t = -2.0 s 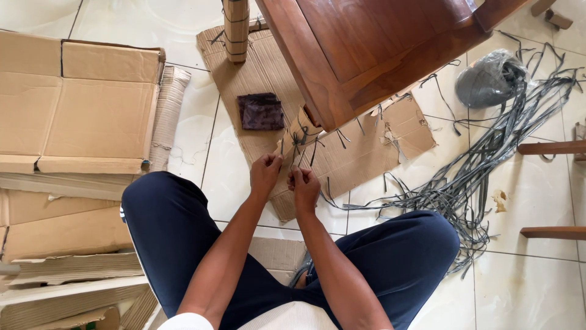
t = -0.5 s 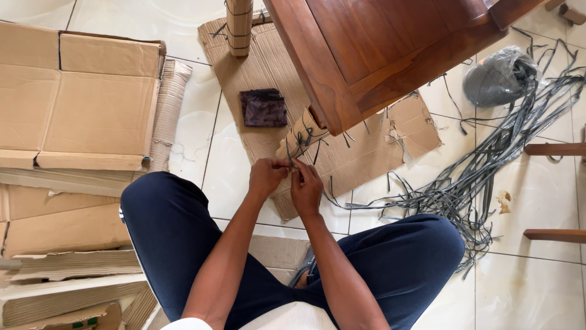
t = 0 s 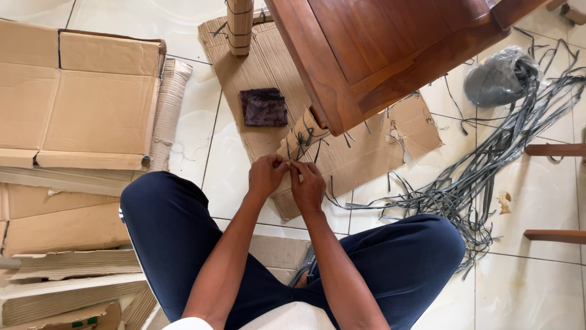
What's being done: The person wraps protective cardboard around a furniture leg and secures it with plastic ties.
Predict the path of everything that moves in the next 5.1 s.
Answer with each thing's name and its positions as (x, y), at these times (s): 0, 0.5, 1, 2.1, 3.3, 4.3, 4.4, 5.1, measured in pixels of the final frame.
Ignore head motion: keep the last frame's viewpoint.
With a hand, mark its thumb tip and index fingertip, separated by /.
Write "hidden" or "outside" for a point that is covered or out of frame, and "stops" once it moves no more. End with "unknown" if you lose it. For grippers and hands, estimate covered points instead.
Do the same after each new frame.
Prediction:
left hand: (288, 163)/(283, 163) (287, 156)/(289, 158) (287, 159)/(288, 157) (280, 153)/(279, 151) (280, 141)/(277, 140) (278, 167)/(292, 155) (279, 167)/(291, 157) (282, 163)/(286, 161)
right hand: (294, 167)/(292, 160) (295, 163)/(296, 160) (295, 162)/(295, 157) (304, 157)/(306, 156) (302, 161)/(302, 159) (301, 163)/(301, 162) (300, 163)/(299, 161) (296, 164)/(295, 158)

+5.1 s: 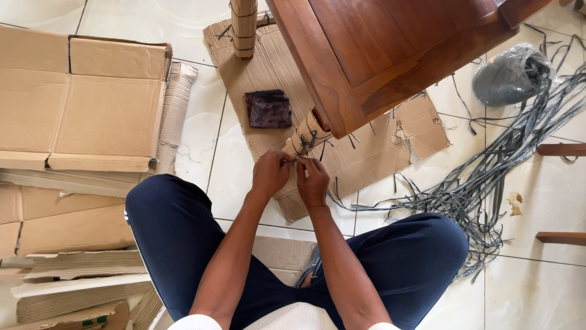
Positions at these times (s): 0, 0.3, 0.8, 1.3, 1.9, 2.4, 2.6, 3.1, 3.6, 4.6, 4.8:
left hand: (286, 162)/(289, 160) (287, 147)/(287, 148) (296, 154)/(292, 154) (293, 154)/(291, 155) (294, 155)/(291, 155) (294, 155)/(291, 155) (295, 156)/(292, 154) (293, 158)/(293, 152) (292, 157)/(293, 154) (290, 151)/(289, 148) (292, 157)/(290, 156)
right hand: (299, 163)/(298, 157) (300, 162)/(300, 155) (300, 161)/(300, 154) (300, 161)/(300, 159) (300, 160)/(301, 157) (299, 162)/(299, 156) (300, 161)/(300, 155) (299, 161)/(299, 158) (298, 163)/(299, 158) (300, 168)/(301, 168) (299, 168)/(301, 169)

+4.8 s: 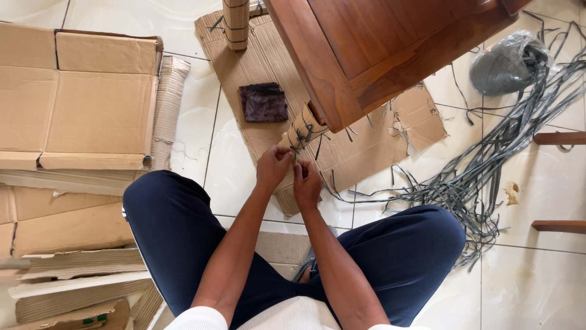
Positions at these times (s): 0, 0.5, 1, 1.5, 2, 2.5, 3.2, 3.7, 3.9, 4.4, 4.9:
gray plastic tie strand: (342, 200) (342, 200) (342, 200) (342, 200) (342, 200) (342, 200) (342, 200) (342, 200) (342, 200) (342, 200) (356, 202)
left hand: (290, 153)/(287, 152) (291, 152)/(290, 154) (291, 153)/(286, 152) (298, 177)/(293, 178) (320, 200)/(316, 198) (327, 207)/(323, 205) (331, 209)/(327, 206) (331, 210)/(327, 207) (330, 210)/(326, 208) (331, 208)/(326, 207) (333, 206)/(330, 204)
right hand: (297, 163)/(298, 165) (294, 164)/(295, 166) (286, 177)/(289, 177) (298, 188)/(301, 189) (327, 200)/(329, 201) (385, 210)/(394, 212) (395, 212)/(395, 208) (416, 233)/(423, 236) (402, 228)/(404, 228) (397, 212)/(405, 208) (375, 205)/(377, 205)

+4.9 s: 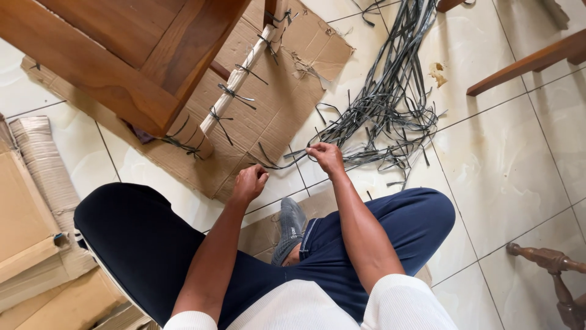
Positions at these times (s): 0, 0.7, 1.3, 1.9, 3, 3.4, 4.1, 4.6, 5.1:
gray plastic tie strand: (293, 156) (270, 161) (256, 161) (249, 165) (234, 169) (230, 154) stops
left hand: (267, 174)/(265, 173) (266, 161)/(267, 163) (218, 152)/(222, 154) (190, 158)/(198, 156) (256, 153)/(265, 159) (257, 151)/(260, 155) stops
right hand: (308, 149)/(311, 149) (268, 161)/(267, 163) (278, 156)/(279, 161) (286, 154)/(289, 159) (270, 147)/(270, 150) (264, 150)/(264, 157) (270, 147)/(268, 144) (263, 151)/(263, 155) (265, 147)/(269, 161)

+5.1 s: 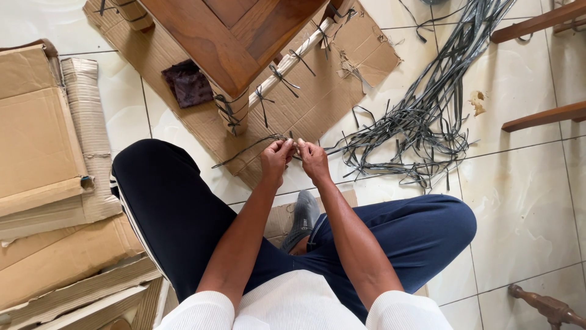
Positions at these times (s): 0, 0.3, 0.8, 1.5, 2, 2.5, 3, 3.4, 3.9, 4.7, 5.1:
gray plastic tie strand: (259, 140) (259, 141) (260, 139) (249, 151) (271, 154) (278, 147) (293, 146) (295, 145) (293, 145) (296, 138) (297, 136)
left hand: (290, 141)/(292, 143) (292, 143)/(292, 141) (289, 142)/(288, 140) (286, 149)/(284, 151) (276, 165)/(271, 167) (278, 152)/(275, 151) (293, 140)/(291, 137) (294, 138)/(292, 136) (292, 136)/(290, 136) (295, 136)/(295, 133) (297, 135)/(296, 132)
right hand: (300, 139)/(300, 154) (300, 138)/(298, 154) (296, 147)/(295, 141) (290, 147)/(296, 147) (278, 159)/(276, 156) (285, 148)/(286, 152) (301, 133)/(299, 137) (302, 132)/(299, 137) (300, 135)/(296, 138) (306, 136)/(300, 138) (308, 130)/(304, 136)

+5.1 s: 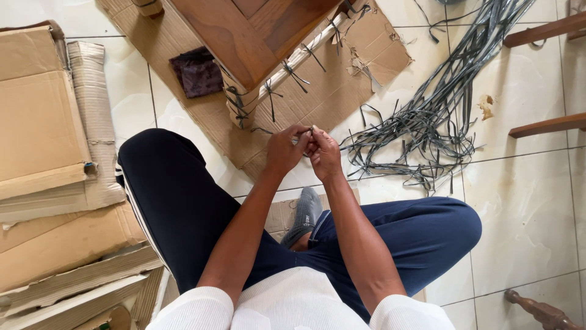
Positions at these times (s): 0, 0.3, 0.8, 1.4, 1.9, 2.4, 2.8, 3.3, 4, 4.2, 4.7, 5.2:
gray plastic tie strand: (308, 134) (305, 133) (300, 134) (291, 139) (282, 140) (274, 139) (251, 126) (268, 125) (246, 105) (246, 109) (239, 110) (238, 119)
left hand: (307, 133)/(307, 130) (302, 127)/(300, 127) (299, 126)/(296, 128) (285, 130)/(284, 126) (278, 140)/(276, 141) (265, 137)/(264, 140) (222, 114)/(223, 119) (229, 98)/(230, 101) (238, 107)/(244, 93) (233, 113)/(238, 101) (222, 114)/(220, 115) (228, 128)/(228, 129)
right hand: (318, 129)/(314, 134) (313, 128)/(307, 132) (307, 130)/(305, 132) (296, 130)/(293, 134) (281, 129)/(282, 137) (276, 120)/(276, 128) (268, 133)/(271, 139) (272, 122)/(271, 124) (267, 122)/(271, 118) (268, 123)/(272, 118) (274, 117)/(278, 119) (282, 122)/(279, 127)

